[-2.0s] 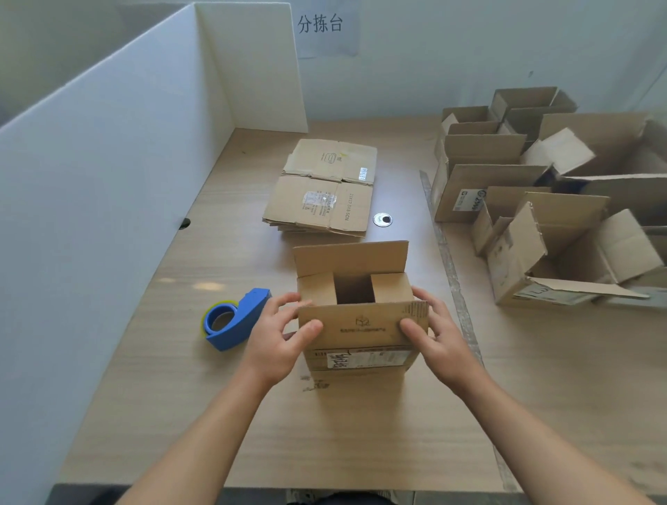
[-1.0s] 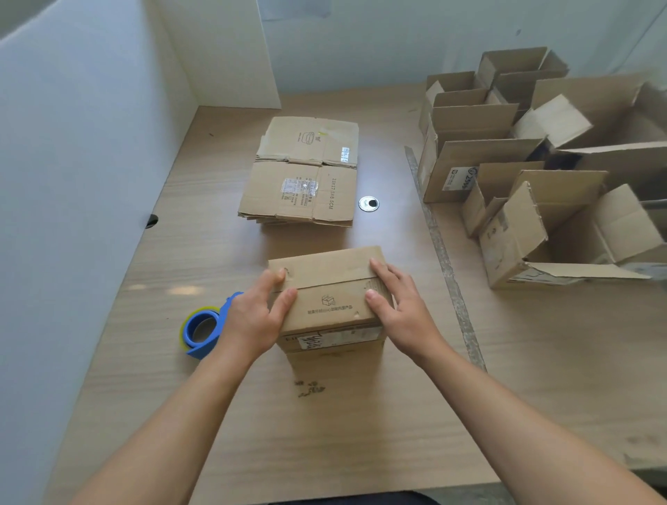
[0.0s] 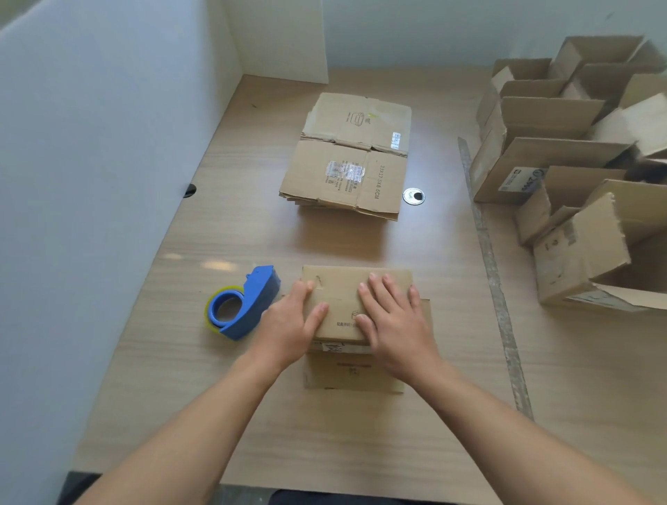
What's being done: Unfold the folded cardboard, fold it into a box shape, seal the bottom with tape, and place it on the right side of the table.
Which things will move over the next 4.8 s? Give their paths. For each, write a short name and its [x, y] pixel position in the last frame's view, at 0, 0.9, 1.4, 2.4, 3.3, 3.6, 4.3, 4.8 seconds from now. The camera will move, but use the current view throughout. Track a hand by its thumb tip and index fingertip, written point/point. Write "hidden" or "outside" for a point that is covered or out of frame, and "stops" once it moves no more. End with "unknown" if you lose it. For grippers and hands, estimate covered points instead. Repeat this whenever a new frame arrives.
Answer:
small cardboard box: [355, 321] [348, 317] [365, 318] [380, 326] [366, 324] [359, 325] [344, 314] [338, 312]
blue tape dispenser: [243, 303] [255, 273] [331, 292] [349, 295] [349, 296] [343, 295] [211, 278] [182, 292]
left hand: [323, 301]/[312, 285] [259, 288]/[257, 245] [316, 316]/[345, 291] [330, 318]/[364, 283] [339, 321]/[364, 282] [338, 305]/[367, 266] [231, 274]/[257, 263] [211, 291]/[225, 282]
right hand: [360, 317]/[366, 297] [359, 305]/[362, 288] [377, 295]/[380, 259] [439, 301]/[452, 308] [400, 290]/[409, 297] [399, 289]/[408, 295] [402, 291]/[392, 291] [401, 291]/[392, 295]

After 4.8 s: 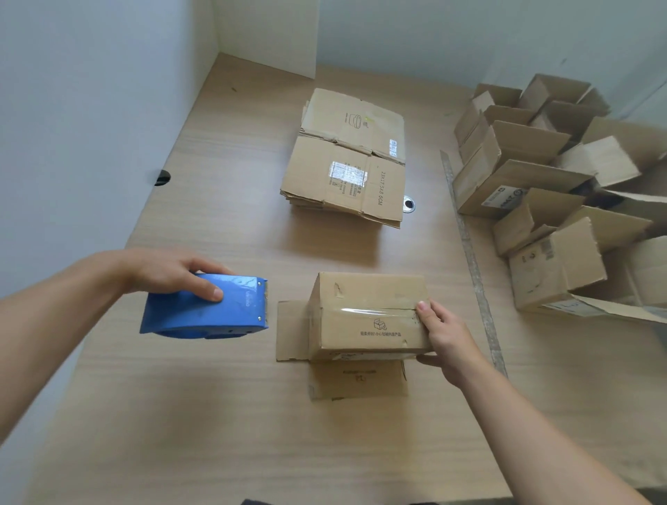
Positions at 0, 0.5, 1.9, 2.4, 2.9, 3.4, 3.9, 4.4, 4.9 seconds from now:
small cardboard box: [367, 325] [363, 324] [364, 321] [365, 324] [373, 327] [385, 305] [382, 299] [384, 304] [384, 310]
blue tape dispenser: [205, 306] [269, 314] [224, 305] stops
left hand: [225, 303]/[240, 292] [289, 304]/[288, 298] [356, 302]/[307, 265] [321, 289]/[312, 267] [329, 290]/[322, 259] [335, 269]/[341, 245] [320, 316]/[326, 279] [315, 284]/[314, 257] [300, 291]/[311, 278]
right hand: [417, 301]/[406, 305] [416, 302]/[406, 302] [380, 306]/[403, 304] [415, 306]/[407, 303] [447, 296]/[420, 296] [445, 290]/[423, 291] [440, 328]/[446, 296] [383, 315]/[388, 280] [371, 354]/[367, 327]

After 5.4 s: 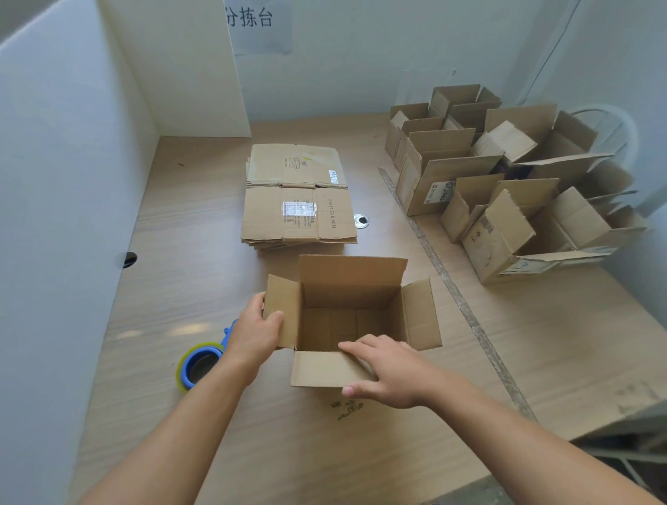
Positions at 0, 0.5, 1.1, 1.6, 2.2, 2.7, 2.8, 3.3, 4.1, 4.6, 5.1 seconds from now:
small cardboard box: [352, 321] [394, 314] [576, 324] [664, 299] outside outside outside [603, 287] stops
cardboard box with white labels: [298, 193] [298, 193] [298, 193] [298, 193] [298, 193] [298, 193] [298, 193] [298, 193] [294, 194] [293, 185] [312, 154]
left hand: [277, 313]/[281, 299] [326, 292]/[327, 281] [481, 319]/[471, 300] [590, 304]/[570, 287] [601, 292]/[583, 280] [624, 290]/[607, 273] [626, 288]/[611, 272] [571, 266]/[552, 250] [315, 238]/[314, 220] [313, 203]/[314, 200] [308, 143]/[309, 133]
right hand: [342, 384]/[339, 338] [392, 367]/[383, 329] [592, 386]/[572, 339] outside outside outside outside [632, 256]/[622, 251] [367, 226]/[367, 224] [375, 240]/[372, 234] [412, 206]/[411, 194]

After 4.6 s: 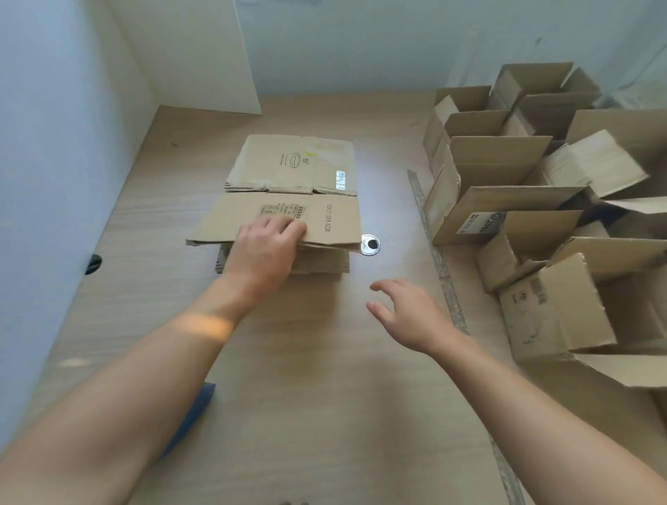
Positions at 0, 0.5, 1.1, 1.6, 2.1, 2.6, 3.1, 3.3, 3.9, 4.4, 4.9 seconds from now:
cardboard box with white labels: [287, 195] [284, 177] [320, 310] [334, 339] [325, 373] [330, 381] [325, 362] [322, 362] [326, 373] [374, 369] [349, 372]
left hand: [290, 241]/[296, 233] [199, 232]/[210, 206] [143, 470]/[165, 449] [153, 471]/[149, 448] [156, 479]/[154, 440] [125, 460]/[141, 436] [206, 486]/[209, 406] outside/[251, 443] [245, 423]/[222, 365] [313, 420]/[281, 360] [277, 431]/[244, 376]
right hand: [370, 299]/[371, 284] [420, 284]/[426, 255] [492, 334]/[512, 282] [474, 375]/[511, 334] [515, 421]/[471, 410] [453, 419]/[477, 353] [405, 389]/[404, 352] [388, 402]/[370, 378] [416, 325]/[372, 334] [418, 385]/[410, 357] [406, 369]/[403, 339]

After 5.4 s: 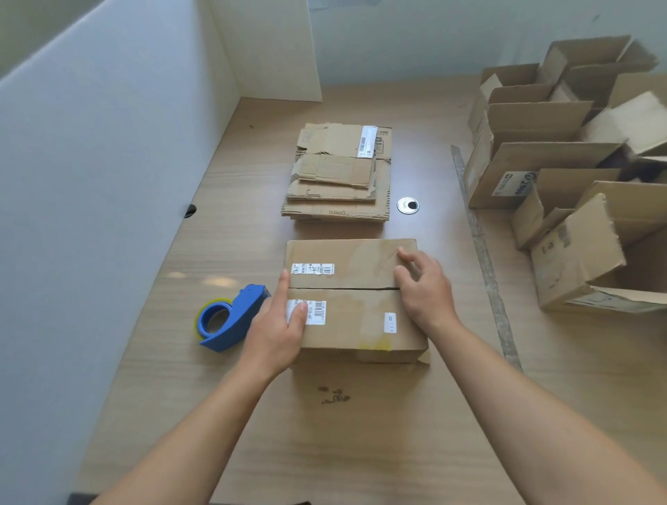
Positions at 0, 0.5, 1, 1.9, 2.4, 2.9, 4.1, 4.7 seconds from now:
blue tape dispenser: [229, 319] [229, 319] [229, 319] [231, 310] [258, 288] [313, 324] [331, 332] [331, 330]
cardboard box with white labels: [354, 299] [385, 308] [357, 342] [345, 341] [343, 342] [356, 345] stops
left hand: [301, 301]/[283, 266] [348, 314]/[324, 280] [317, 338]/[294, 306] [244, 325]/[236, 288] [261, 301]/[260, 258] [300, 347]/[323, 320] [322, 345]/[347, 310] [322, 345]/[347, 310]
right hand: [399, 267]/[396, 250] [429, 278]/[426, 259] [374, 319]/[376, 305] [338, 343]/[346, 319] [353, 324]/[359, 296] [359, 334]/[350, 316] [433, 326]/[439, 335] [421, 323]/[425, 335]

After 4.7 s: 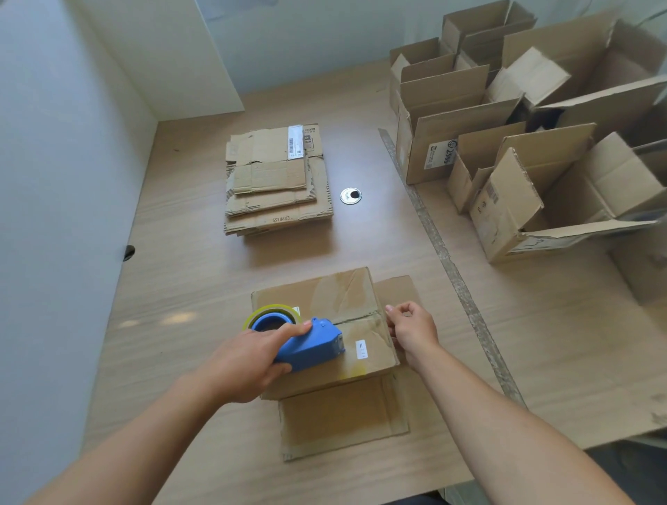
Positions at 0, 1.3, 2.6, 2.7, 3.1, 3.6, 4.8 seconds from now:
blue tape dispenser: [296, 338] [228, 337] [193, 356] [190, 357] [189, 361] [140, 359] [158, 358]
cardboard box with white labels: [328, 344] [310, 341] [292, 357] [291, 355] [293, 355] [281, 352] [267, 347]
left hand: [292, 355]/[309, 314] [240, 331]/[265, 310] [206, 349]/[237, 330] [203, 350]/[233, 329] [201, 355]/[228, 336] [157, 358]/[184, 344] [177, 351]/[193, 341]
right hand: [386, 306]/[392, 317] [360, 303]/[380, 319] [316, 354]/[329, 307] [315, 343]/[327, 304] [324, 337]/[321, 319] [320, 338]/[317, 306] [316, 335]/[315, 309]

